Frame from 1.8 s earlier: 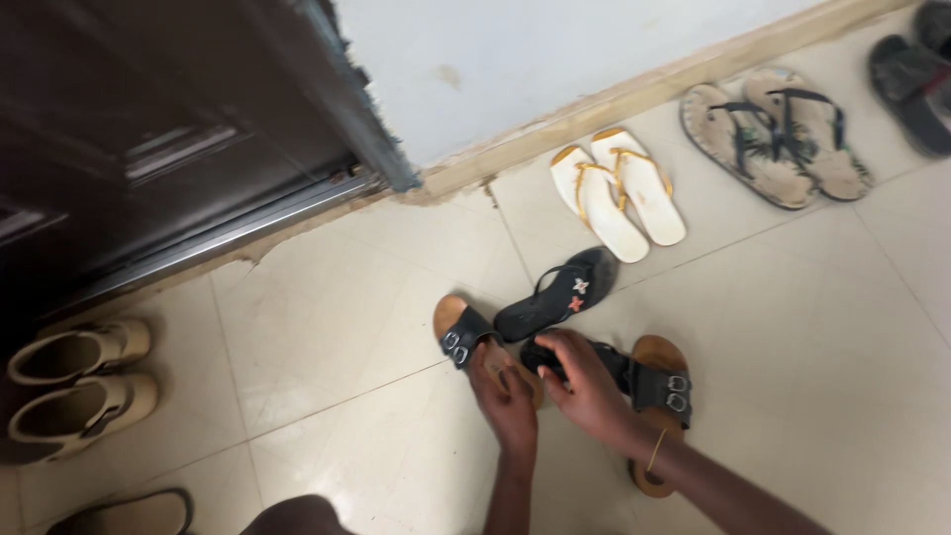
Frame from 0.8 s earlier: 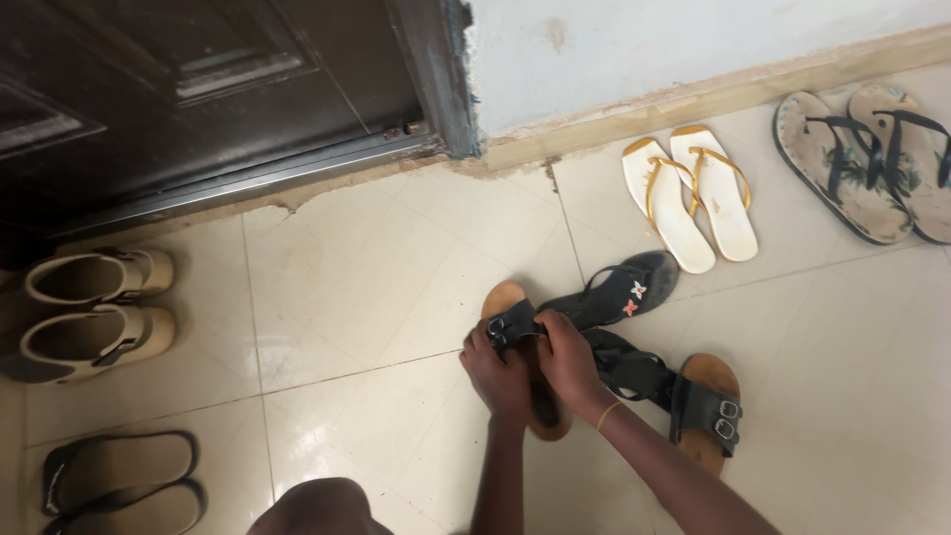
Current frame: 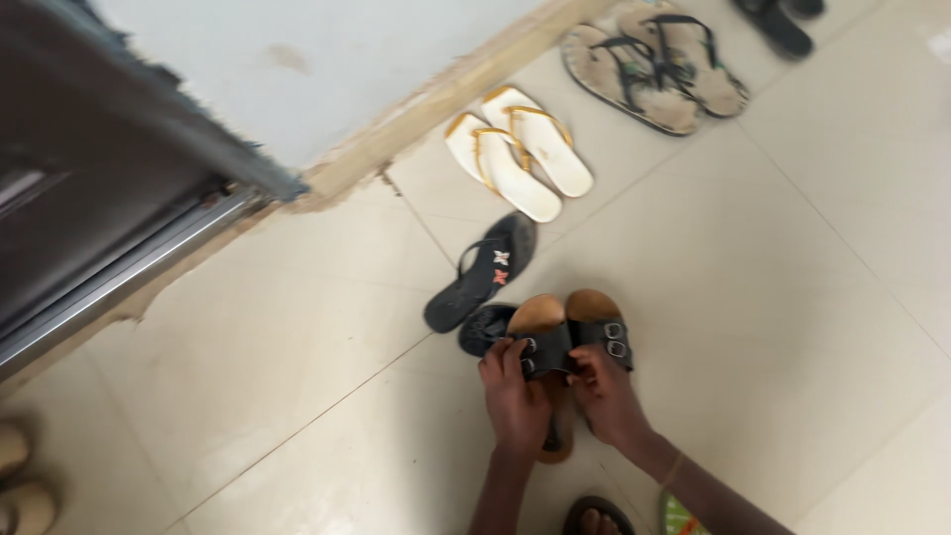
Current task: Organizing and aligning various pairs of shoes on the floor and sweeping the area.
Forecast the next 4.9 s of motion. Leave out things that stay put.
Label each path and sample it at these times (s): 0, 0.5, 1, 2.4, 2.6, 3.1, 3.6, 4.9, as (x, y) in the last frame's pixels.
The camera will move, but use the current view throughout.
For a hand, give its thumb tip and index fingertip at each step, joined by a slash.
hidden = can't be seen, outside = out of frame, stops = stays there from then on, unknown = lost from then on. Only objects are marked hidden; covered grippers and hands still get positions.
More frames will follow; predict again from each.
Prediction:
black buckled sandal with brown sole: (544, 369) (553, 363) (545, 375) outside hidden hidden hidden hidden
black buckled sandal with brown sole: (600, 342) (603, 349) (603, 355) outside hidden hidden hidden hidden
left hand: (527, 383)/(523, 342) (553, 384)/(539, 358) (580, 393)/(566, 382) outside unknown
right hand: (572, 379)/(573, 357) (611, 401)/(617, 378) (594, 395)/(600, 373) outside unknown

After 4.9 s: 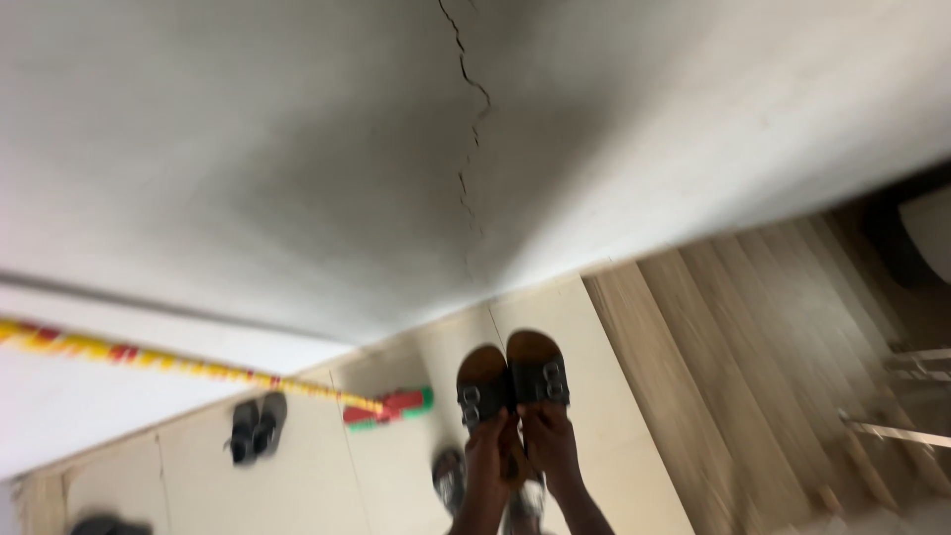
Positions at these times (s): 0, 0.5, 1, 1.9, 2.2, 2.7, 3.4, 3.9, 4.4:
black buckled sandal with brown sole: (486, 401) (470, 357) (469, 353) (473, 340) (478, 336) (475, 343) stops
black buckled sandal with brown sole: (538, 385) (508, 342) (497, 339) (502, 333) (506, 330) (501, 338) stops
left hand: (498, 415)/(505, 418) (482, 365)/(485, 363) (478, 358)/(479, 355) (482, 344)/(484, 340) (485, 347)/(489, 344) (485, 356)/(488, 349) (464, 401)/(462, 382) (381, 465)/(379, 442) (260, 496)/(272, 466)
right hand: (524, 413)/(522, 414) (495, 359)/(495, 362) (487, 351)/(486, 354) (491, 350)/(490, 345) (491, 347)/(486, 345) (493, 354)/(486, 349) (474, 388)/(456, 381) (388, 483)/(372, 461) outside/(264, 475)

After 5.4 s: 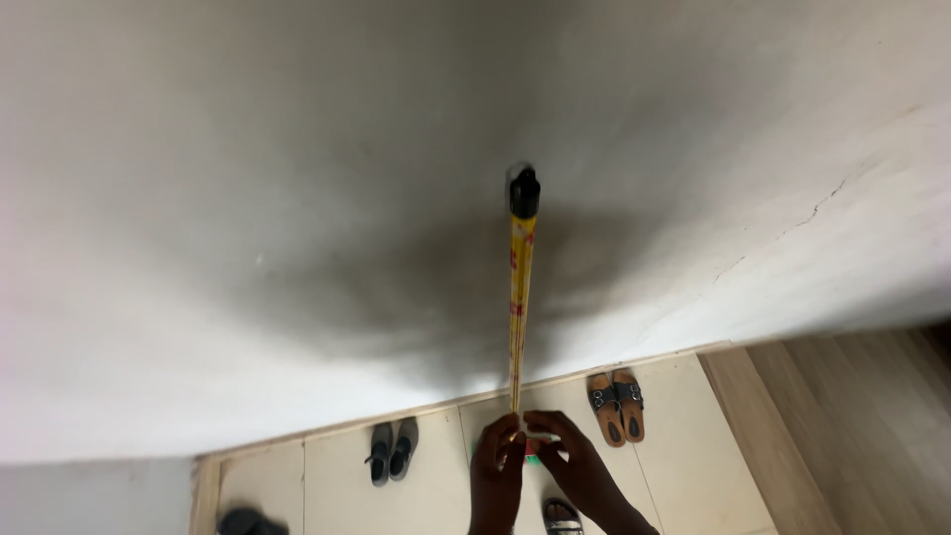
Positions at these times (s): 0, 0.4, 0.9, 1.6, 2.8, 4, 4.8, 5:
broom with yellow handle and red-green head: (519, 305) (519, 305) (576, 389) (671, 476) (772, 529) outside (655, 522) outside
left hand: (519, 433)/(513, 413) (536, 395)/(519, 361) (554, 405)/(555, 405) (597, 420)/(603, 424) (659, 467)/(650, 465) (627, 476)/(612, 473) (596, 485)/(593, 482) (590, 479)/(579, 479)
right hand: (532, 442)/(526, 415) (517, 392)/(541, 361) (518, 384)/(531, 400) (604, 442)/(606, 454) (706, 491)/(721, 484) outside (607, 495)/(616, 500) (602, 509)/(616, 522)

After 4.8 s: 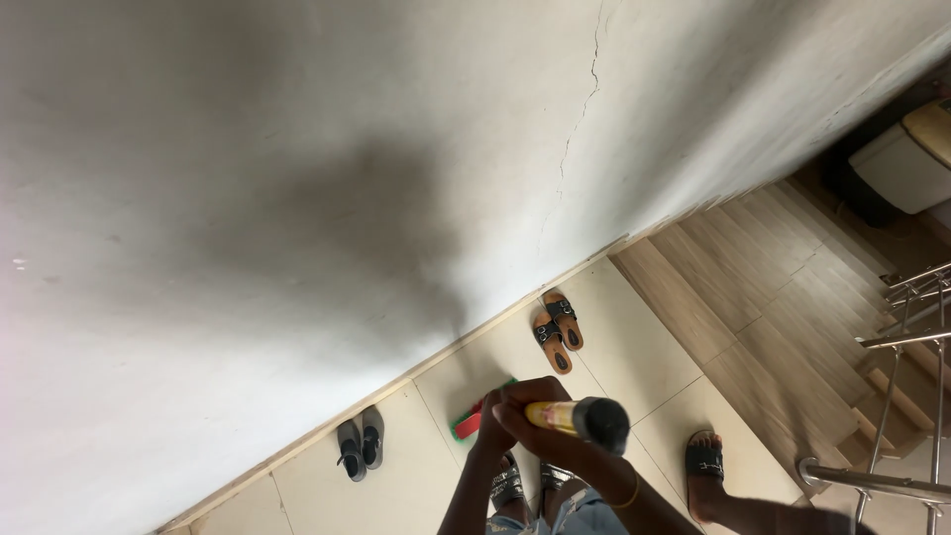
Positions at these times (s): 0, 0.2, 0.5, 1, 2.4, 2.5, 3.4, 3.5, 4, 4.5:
broom with yellow handle and red-green head: (535, 413) (531, 421) (521, 434) (549, 436) (492, 445) (487, 438) (533, 426) (538, 416) (558, 432) (539, 431)
left hand: (528, 404)/(525, 403) (520, 402)/(511, 406) (510, 377)/(490, 390) (539, 421)/(522, 411) (465, 417)/(454, 430) (437, 422)/(456, 416) (516, 409)/(511, 412) (522, 413)/(519, 410) (521, 385)/(506, 391) (533, 423)/(527, 416)
right hand: (505, 409)/(515, 409) (488, 422)/(501, 428) (488, 441)/(522, 448) (494, 458)/(517, 459) (447, 489)/(456, 485) (448, 502)/(444, 484) (505, 480)/(499, 461) (512, 465)/(512, 460) (521, 454)/(530, 447) (520, 479)/(528, 474)

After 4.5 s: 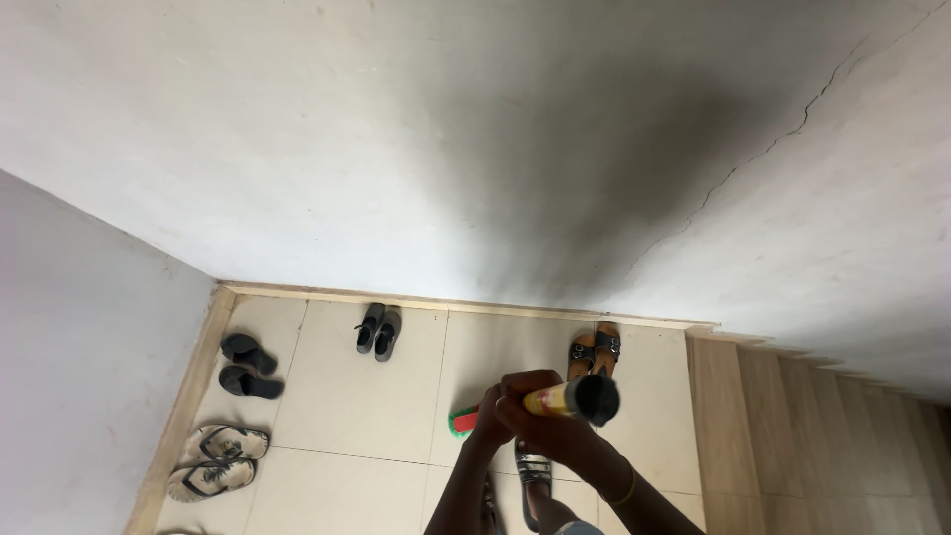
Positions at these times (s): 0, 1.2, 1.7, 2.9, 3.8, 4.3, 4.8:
broom with yellow handle and red-green head: (535, 401) (471, 434) (498, 389) (571, 391) (603, 409) (666, 426) (810, 386)
left hand: (529, 398)/(526, 390) (480, 366)/(470, 379) (503, 393)/(499, 389) (549, 376)/(541, 369) (579, 417)/(573, 409) (640, 420)/(636, 419) (768, 403)/(764, 395)
right hand: (504, 413)/(510, 418) (438, 458)/(446, 452) (466, 395)/(474, 377) (526, 376)/(532, 379) (561, 404)/(580, 423) (631, 399)/(649, 395) (727, 396)/(730, 379)

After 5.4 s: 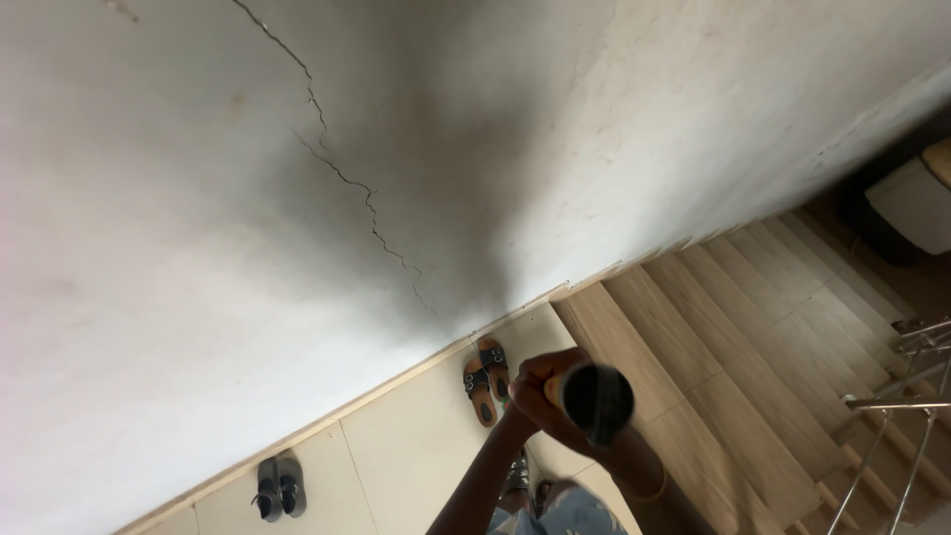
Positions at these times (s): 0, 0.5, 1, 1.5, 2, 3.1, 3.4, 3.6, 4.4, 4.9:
broom with yellow handle and red-green head: (559, 389) (544, 304) (571, 240) (598, 158) (605, 154) (582, 191) (582, 191) (582, 191) hidden hidden
left hand: (558, 389)/(554, 375) (560, 344)/(551, 330) (584, 280)/(566, 266) (598, 241)/(573, 229) (600, 230)/(577, 216) (537, 389)/(519, 380) outside/(477, 529) outside outside outside
right hand: (517, 394)/(529, 389) (510, 313)/(515, 308) (547, 258)/(559, 259) (573, 207)/(571, 191) (589, 207)/(581, 194) (545, 377)/(533, 374) (501, 523)/(492, 515) outside outside outside

